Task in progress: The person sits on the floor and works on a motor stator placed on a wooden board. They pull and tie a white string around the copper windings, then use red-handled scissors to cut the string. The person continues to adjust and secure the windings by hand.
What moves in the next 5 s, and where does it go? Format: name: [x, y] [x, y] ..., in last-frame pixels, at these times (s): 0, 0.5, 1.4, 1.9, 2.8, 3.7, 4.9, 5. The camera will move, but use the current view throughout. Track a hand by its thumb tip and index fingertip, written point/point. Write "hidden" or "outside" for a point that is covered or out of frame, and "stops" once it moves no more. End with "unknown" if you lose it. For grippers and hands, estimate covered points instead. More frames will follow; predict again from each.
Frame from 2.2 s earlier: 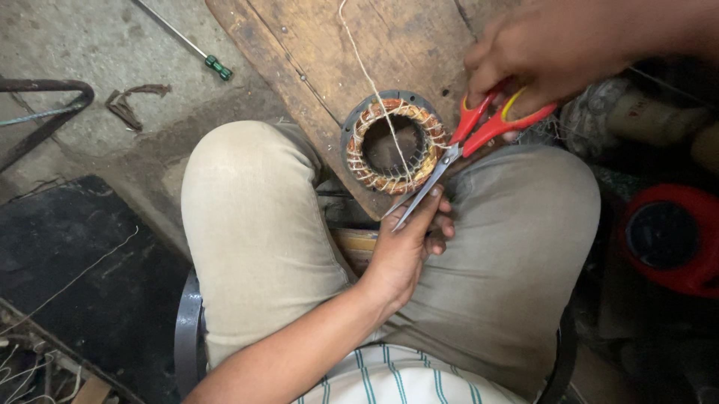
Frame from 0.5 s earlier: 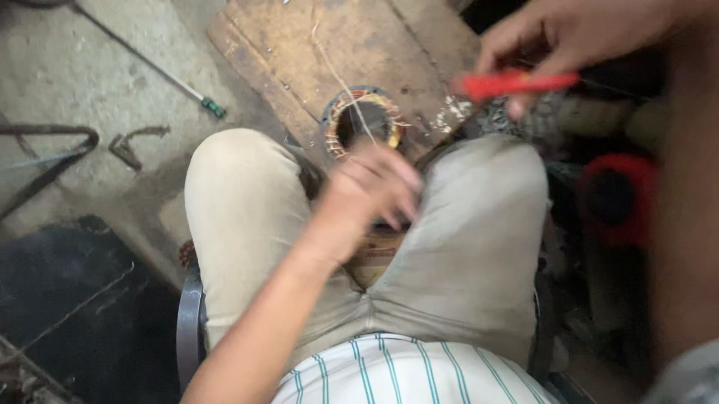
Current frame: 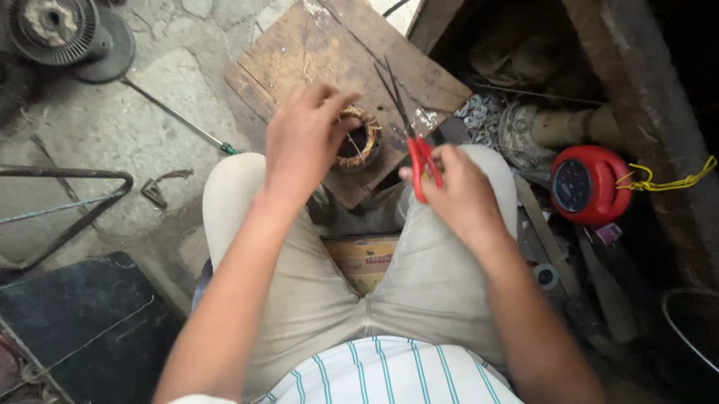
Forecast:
red-handled scissors: [413, 140] [432, 178] [403, 163] [434, 173] [421, 186] [412, 175] [415, 188] [411, 192]
white string: [353, 141] [348, 139] [347, 136] [346, 139] [319, 95] stops
left hand: [351, 126]/[349, 97] [369, 111]/[372, 105] [372, 108]/[374, 104] [355, 105]/[352, 102] [373, 115]/[366, 109] [378, 115]/[374, 107] [342, 146]/[340, 139] [341, 146]/[340, 139]
right hand: [407, 174]/[434, 164] [428, 209]/[465, 208] [406, 184]/[430, 180] [441, 207]/[463, 191] [420, 220]/[430, 227] [411, 207]/[438, 208] [432, 220]/[428, 241] [428, 220]/[426, 244]

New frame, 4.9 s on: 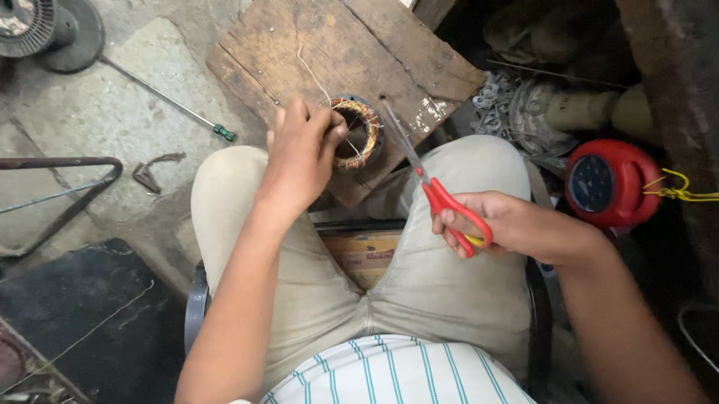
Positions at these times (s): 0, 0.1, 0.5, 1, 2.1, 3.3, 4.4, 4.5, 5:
red-handled scissors: [425, 180] [422, 184] [417, 176] [435, 176] [415, 84] stops
white string: [319, 85] [319, 85] [319, 85] [319, 85] [319, 85] [344, 144] [350, 102] [352, 101] [319, 109]
left hand: [342, 134]/[340, 126] [342, 133]/[340, 126] [344, 124]/[340, 119] [344, 121]/[346, 123] [377, 141]/[361, 122] [302, 92]/[287, 86] [315, 111]/[301, 113] [316, 108]/[303, 110] [313, 98]/[289, 95]
right hand: [445, 215]/[439, 237] [440, 216]/[438, 240] [430, 199]/[430, 240] [429, 194]/[444, 243] [422, 102]/[429, 96] [397, 151]/[386, 151] [432, 168]/[428, 157] [424, 164]/[422, 150] [390, 152]/[384, 137]

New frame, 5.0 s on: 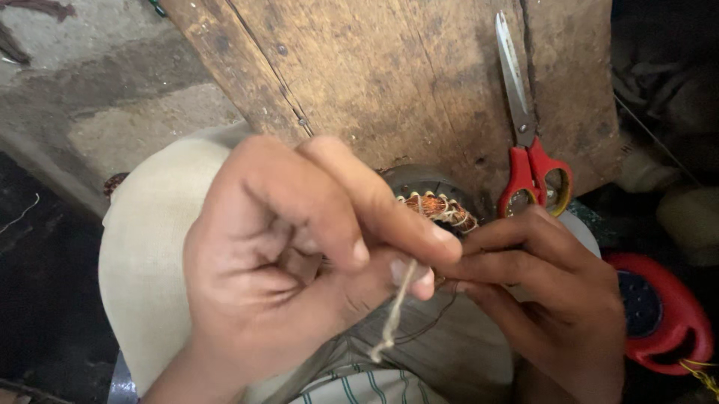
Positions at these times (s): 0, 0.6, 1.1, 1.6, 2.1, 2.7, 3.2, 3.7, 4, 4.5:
white string: [399, 303] [443, 301] [452, 272] [429, 200] [381, 181] [384, 146] [406, 212] [424, 340] [433, 351] [442, 243]
thin copper wire loop: [433, 320] hidden hidden hidden hidden hidden outside outside outside outside
left hand: [389, 255]/[335, 234] [395, 254]/[310, 225] [400, 254]/[320, 212] [396, 214]/[332, 165] [437, 242]/[406, 202] [437, 218]/[422, 175] [453, 245]/[466, 212] [441, 312]/[454, 307] [412, 349]/[442, 348] [446, 286]/[445, 279]
right hand: [453, 283]/[458, 263] [446, 295]/[455, 267] [451, 289]/[459, 254] [440, 281]/[447, 261] [420, 335]/[452, 315] [417, 313]/[434, 311] outside outside outside outside

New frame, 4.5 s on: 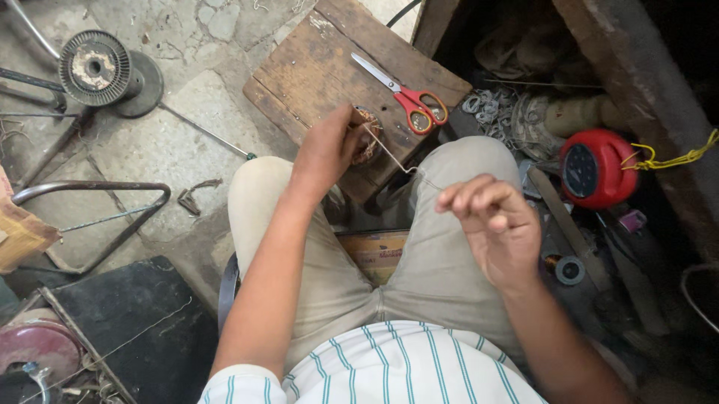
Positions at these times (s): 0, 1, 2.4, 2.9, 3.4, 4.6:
white string: [386, 150] [367, 112] [344, 91] [328, 92] [324, 79] [326, 85]
thin copper wire loop: [431, 183] hidden hidden [393, 105] [406, 112] [395, 109]
left hand: [362, 129]/[356, 122] [355, 112]/[356, 110] [329, 110]/[329, 107] [325, 105]/[324, 106] [321, 104]/[320, 105] [321, 101]/[318, 105]
right hand: [487, 207]/[477, 209] [366, 124]/[366, 113] [376, 148]/[389, 153] [380, 141]/[397, 141] [391, 137]/[401, 132] [377, 137]/[379, 128]

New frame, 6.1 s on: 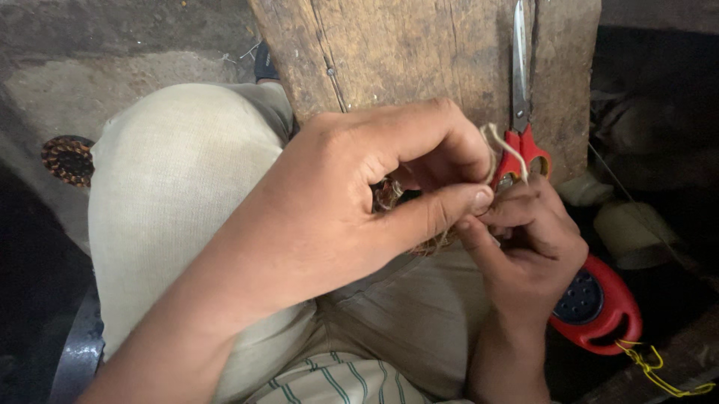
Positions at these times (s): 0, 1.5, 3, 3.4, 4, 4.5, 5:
white string: [492, 140] [521, 232] [483, 164] [459, 136] [461, 144] [489, 159] [442, 276]
left hand: [483, 202]/[474, 187] [485, 236]/[484, 228] [478, 173]/[479, 145] [460, 215]/[498, 162] [430, 208]/[452, 201] [469, 234]/[493, 215] [496, 248]/[507, 217]
right hand: [459, 214]/[480, 222] [450, 225]/[473, 205] [431, 226]/[455, 215] [430, 229]/[450, 219] [437, 241]/[459, 219] [434, 250]/[453, 244] [437, 267]/[449, 266]

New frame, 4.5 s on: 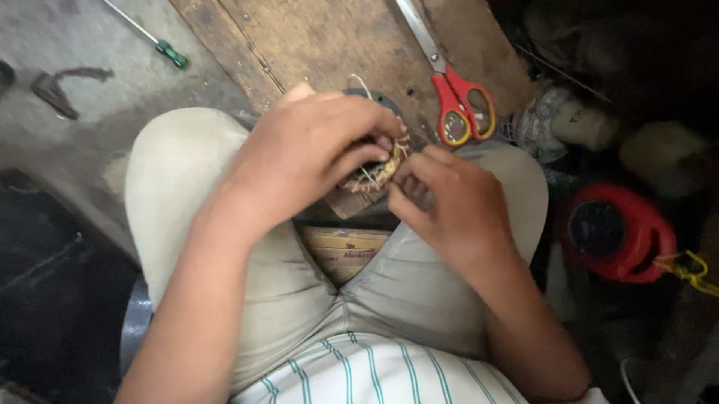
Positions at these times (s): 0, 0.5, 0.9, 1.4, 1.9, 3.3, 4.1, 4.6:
white string: [362, 90] [377, 198] [398, 182] [420, 233] [442, 244] [415, 211] [380, 194] [368, 201]
thin copper wire loop: hidden hidden hidden [459, 311] [473, 320] [414, 262] hidden hidden
left hand: [379, 155]/[387, 132] [401, 157]/[402, 131] [404, 151]/[416, 127] [410, 169]/[400, 151] [411, 197]/[414, 164] [418, 188]/[413, 176] [374, 132]/[391, 122] [397, 143]/[392, 126]
right hand: [393, 193]/[406, 183] [405, 210]/[417, 207] [424, 271]/[443, 270] [468, 345]/[478, 345] [489, 365]/[496, 366] [414, 320]/[418, 305] [419, 218]/[430, 208] [408, 181]/[418, 176]

